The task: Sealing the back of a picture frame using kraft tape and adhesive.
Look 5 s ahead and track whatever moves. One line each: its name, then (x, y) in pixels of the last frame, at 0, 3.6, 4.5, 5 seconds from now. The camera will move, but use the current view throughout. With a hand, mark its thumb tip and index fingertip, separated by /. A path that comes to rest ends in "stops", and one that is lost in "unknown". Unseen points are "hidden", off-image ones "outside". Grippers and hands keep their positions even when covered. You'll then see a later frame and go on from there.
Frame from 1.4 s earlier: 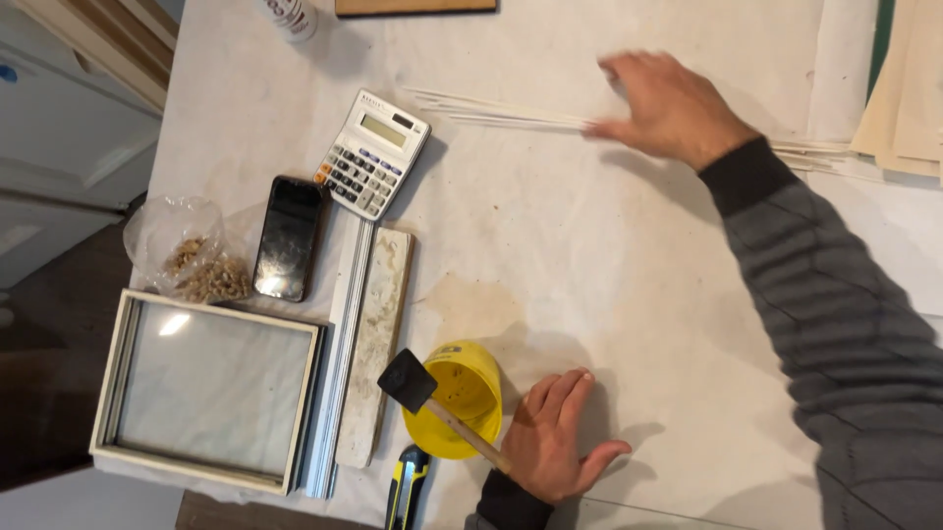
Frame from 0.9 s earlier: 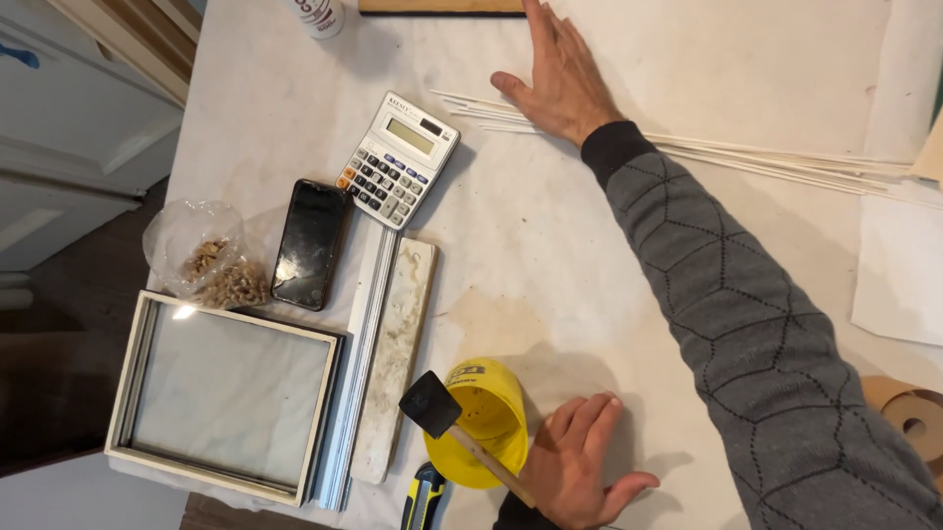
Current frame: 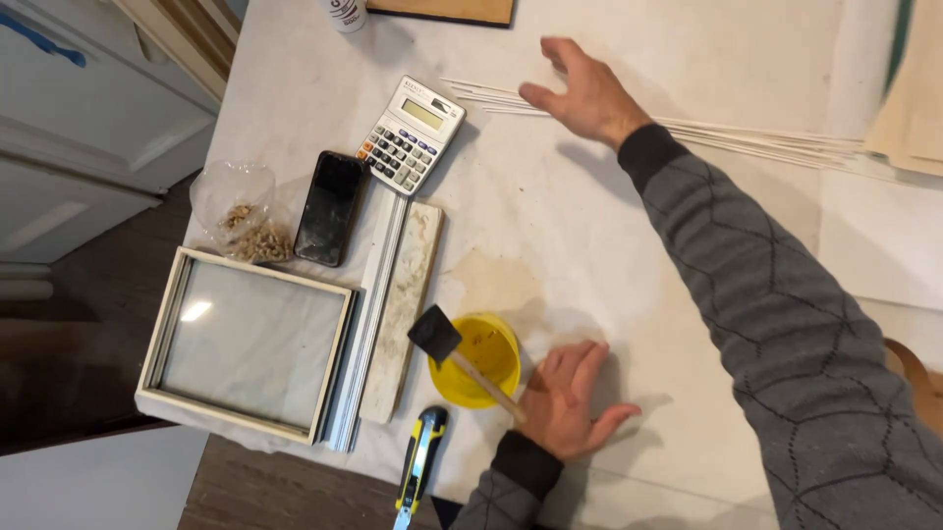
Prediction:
wooden picture frame with brown backing: hidden (805, 329) (650, 372) (648, 374)
left hand: (633, 408)/(600, 346) (641, 316)/(639, 263) (595, 345)/(546, 304) (591, 361)/(547, 316)

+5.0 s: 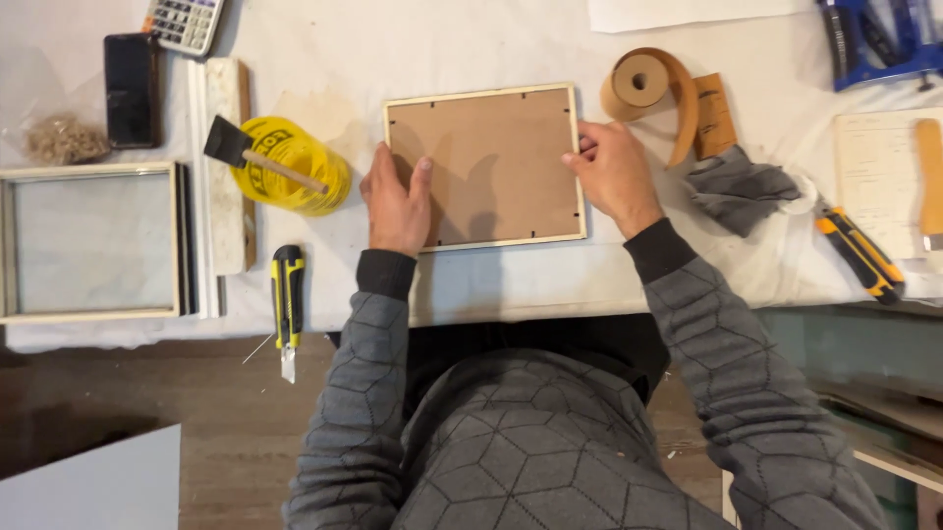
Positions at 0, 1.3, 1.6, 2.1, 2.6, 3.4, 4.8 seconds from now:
roll of kraft tape: (638, 84) (503, 242) (531, 227) (603, 197) (610, 196) (651, 193) (670, 183)
left hand: (427, 165)/(383, 146) (483, 240)/(474, 207) (429, 214)/(428, 204) (410, 221)/(391, 203) (412, 225)/(394, 193) (410, 223)/(413, 200) (530, 235)/(543, 206)
right hand: (569, 155)/(577, 124) (504, 255)/(514, 201) (534, 252)/(528, 200) (600, 215)/(611, 171) (603, 210)/(620, 169) (649, 211)/(665, 168) (545, 268)/(552, 213)

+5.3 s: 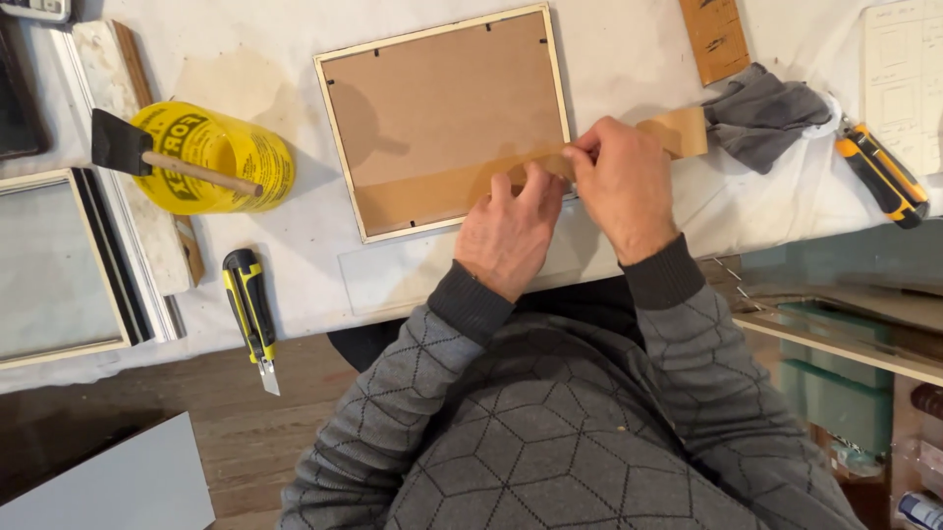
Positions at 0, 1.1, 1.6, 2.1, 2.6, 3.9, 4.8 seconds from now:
left hand: (536, 217)/(546, 174) (534, 217)/(538, 175) (534, 217)/(536, 173) (536, 216)/(540, 171) (533, 218)/(539, 172) (559, 193)/(565, 136) (629, 213)/(646, 164)
right hand: (565, 152)/(584, 153) (574, 157)/(591, 161) (576, 158)/(593, 160) (580, 167)/(592, 175) (578, 158)/(590, 162) (594, 180)/(593, 151) (665, 192)/(667, 174)

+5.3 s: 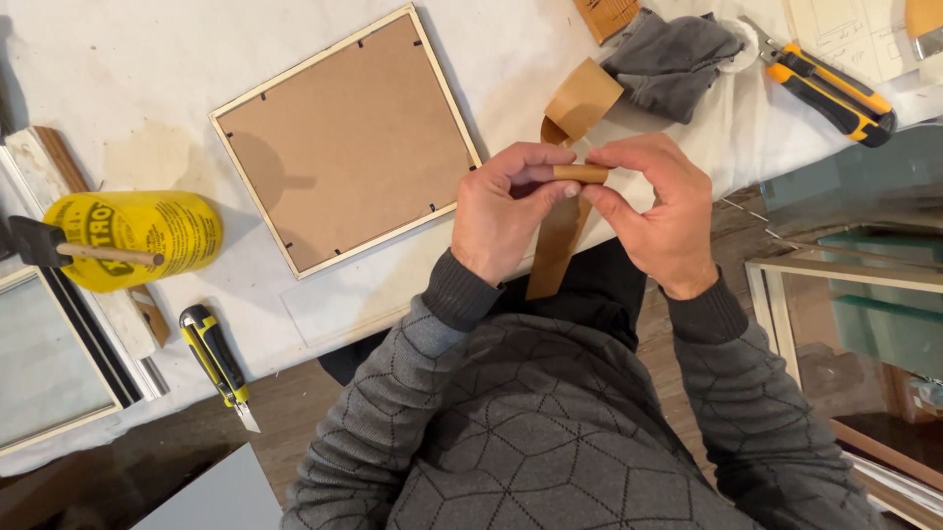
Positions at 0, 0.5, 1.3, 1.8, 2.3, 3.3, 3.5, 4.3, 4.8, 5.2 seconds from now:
orange and black utility knife: (828, 93) (828, 93) (828, 93) (828, 93) (828, 93) (880, 71) (852, 127) (700, 200) (701, 195) (699, 203)
left hand: (570, 188)/(567, 156) (578, 180)/(571, 160) (575, 147)/(563, 122) (587, 136)/(583, 117) (594, 144)/(592, 139) (555, 164)/(550, 157) (553, 158)/(549, 151) (585, 185)/(583, 170) (594, 184)/(581, 175) (591, 193)/(573, 185)
right hand: (584, 191)/(599, 156) (605, 169)/(612, 155) (605, 165)/(635, 120) (602, 174)/(629, 133) (615, 142)/(621, 135) (867, 123)/(891, 93) (872, 135)/(864, 133) (695, 231)/(710, 191) stops

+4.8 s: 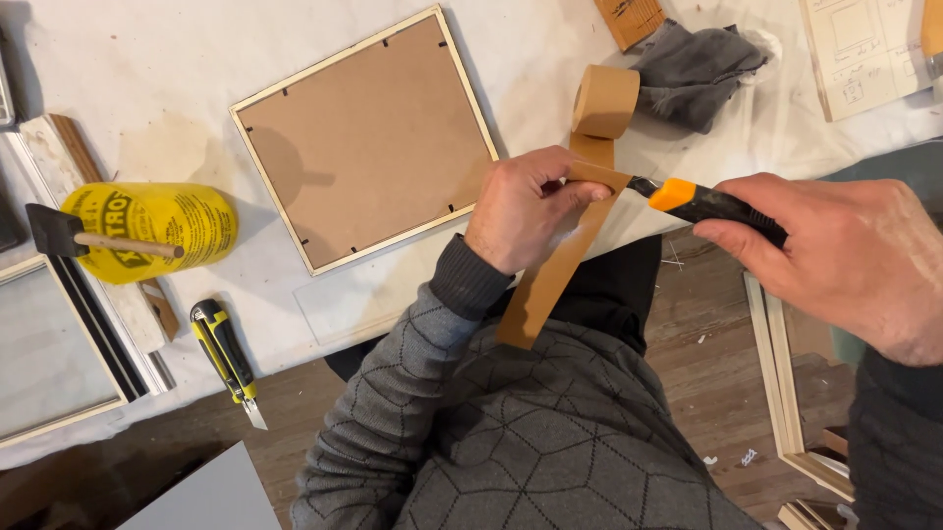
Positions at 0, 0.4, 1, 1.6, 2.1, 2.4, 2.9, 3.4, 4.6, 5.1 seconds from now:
roll of kraft tape: (606, 102) (606, 102) (606, 102) (606, 102) (588, 138) (539, 102) (547, 38) stops
strip of kraft tape: hidden hidden hidden (541, 233) (509, 255) (456, 293) (407, 298) (399, 288) (270, 365) (270, 365)
orange and black utility knife: (710, 206) (707, 214) (703, 214) (853, 83) (859, 93) (859, 93) (859, 93) hidden hidden hidden
foam brush with wooden handle: (102, 240) (102, 240) (102, 240) (102, 240) (102, 240) (102, 240) (102, 240) (102, 240) (95, 269) (162, 250)
left hand: (604, 192)/(591, 183) (601, 200)/(583, 192) (608, 202)/(573, 201) (577, 186)/(582, 138) (553, 200)/(555, 160) (483, 203)/(475, 184) (357, 255)/(337, 264) (367, 300)/(335, 288) (302, 318)/(296, 355) (300, 315)/(293, 353)
right hand: (703, 238)/(718, 196) (705, 243)/(717, 202) (701, 241)/(711, 206) (833, 132)/(876, 87) (579, 203)/(557, 143) (563, 147)/(523, 117) (486, 298)/(477, 254) (521, 245)/(533, 213) (130, 277)/(121, 268) (120, 275)/(144, 250)

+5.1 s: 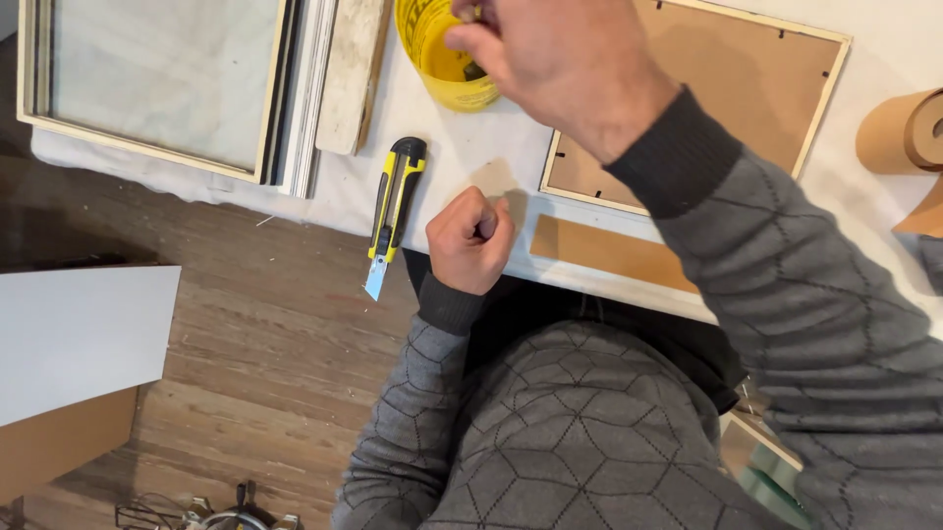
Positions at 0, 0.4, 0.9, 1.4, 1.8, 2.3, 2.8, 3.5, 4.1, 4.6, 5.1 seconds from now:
strip of kraft tape: (616, 253) (616, 253) (646, 252) (667, 260) (662, 256) (635, 263) stops
foam brush with wooden handle: (473, 44) (559, 143) (664, 263) (827, 326) (650, 271) (726, 285) (802, 315) (835, 310) (515, 217) (582, 226) (623, 252)
left hand: (507, 202)/(478, 232) (510, 199)/(484, 228) (547, 246)/(538, 246) (551, 247)/(538, 247) (551, 243)/(540, 246) (513, 210)/(515, 208) (476, 202)/(466, 229) (480, 197)/(467, 227) (427, 191)/(445, 232) (420, 191)/(447, 229) (413, 192)/(441, 230)

